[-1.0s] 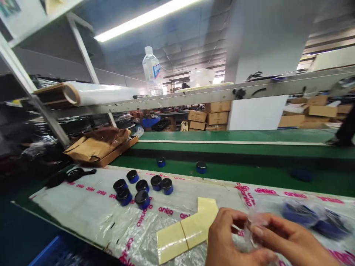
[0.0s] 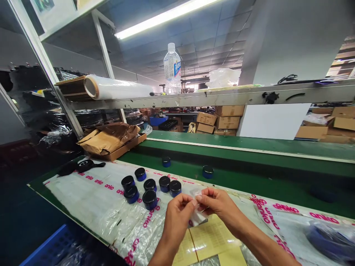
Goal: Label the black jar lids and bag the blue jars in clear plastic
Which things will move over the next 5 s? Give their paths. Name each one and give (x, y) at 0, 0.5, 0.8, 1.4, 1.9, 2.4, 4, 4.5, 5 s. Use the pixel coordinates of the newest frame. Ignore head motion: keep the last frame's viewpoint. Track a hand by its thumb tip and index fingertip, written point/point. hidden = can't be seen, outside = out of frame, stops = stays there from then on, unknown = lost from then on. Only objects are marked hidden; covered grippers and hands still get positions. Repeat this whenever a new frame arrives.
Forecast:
clear plastic bag: (197, 206) (186, 188) (175, 170) (180, 180) (185, 194) (185, 197) (207, 181) (205, 186) (205, 186)
blue jar with black lid: (175, 188) (175, 188) (175, 188) (175, 188) (184, 200) (185, 198) (206, 183) (203, 189) (203, 189)
left hand: (196, 199)/(196, 204) (173, 191)/(178, 188) (167, 178)/(168, 179) (171, 188)/(174, 187) (174, 202)/(178, 201) (174, 207)/(179, 208) (208, 180)/(199, 173) unknown
right hand: (196, 195)/(201, 202) (196, 184)/(192, 186) (182, 171)/(179, 171) (188, 181)/(184, 180) (199, 200)/(193, 202) (196, 205)/(193, 207) outside outside outside

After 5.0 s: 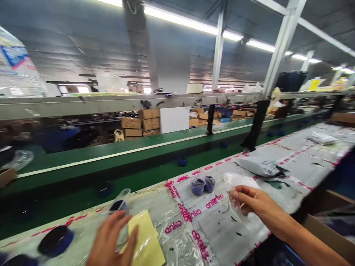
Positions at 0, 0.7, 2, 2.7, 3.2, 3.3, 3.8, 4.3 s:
clear plastic bag: (236, 201) (83, 249) (54, 248) (56, 248) (63, 233) (63, 238) (71, 236) (93, 217)
blue jar with black lid: outside outside outside (39, 260) (55, 244) (55, 245) (68, 237) (95, 221)
right hand: (229, 192)/(230, 200) (80, 234)/(85, 234) (71, 247)/(73, 249) (70, 249)/(73, 251) (68, 247)/(75, 242) (66, 246)/(75, 240) (87, 212)/(84, 214) (99, 202)/(96, 204)

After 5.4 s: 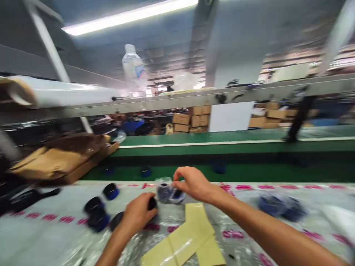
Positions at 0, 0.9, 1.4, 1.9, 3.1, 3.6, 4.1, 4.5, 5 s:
clear plastic bag: hidden outside outside (298, 222) (146, 206) (147, 202) (148, 212) stops
blue jar with black lid: (151, 205) hidden hidden (150, 217) (150, 217) (150, 217) (150, 217) (151, 221) (149, 214)
right hand: (173, 187)/(174, 185) outside outside (296, 215)/(297, 221) (146, 206)/(149, 200) (155, 201)/(154, 204) (158, 213)/(159, 218) (161, 222)/(161, 224) (158, 208)/(156, 211)

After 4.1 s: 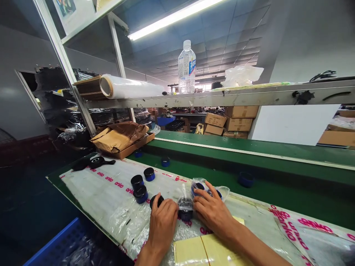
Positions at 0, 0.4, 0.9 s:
right hand: (195, 205)/(195, 211) (195, 215)/(195, 217) (194, 201)/(193, 203)

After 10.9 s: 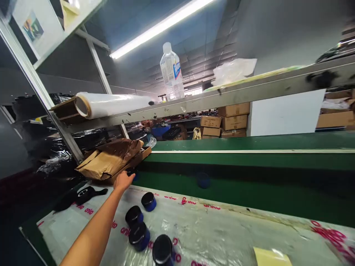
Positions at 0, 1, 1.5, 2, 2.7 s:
blue jar with black lid: (149, 202) (149, 202) (149, 202) (150, 201) (176, 211)
blue jar with black lid: (134, 175) (144, 169) (212, 230) (210, 232) (204, 225)
blue jar with black lid: hidden hidden (201, 232) (192, 240) (193, 231)
left hand: (135, 174)/(130, 174) (147, 166)/(144, 160) (211, 244)/(215, 217) (156, 206)/(151, 189) (177, 226)/(180, 200)

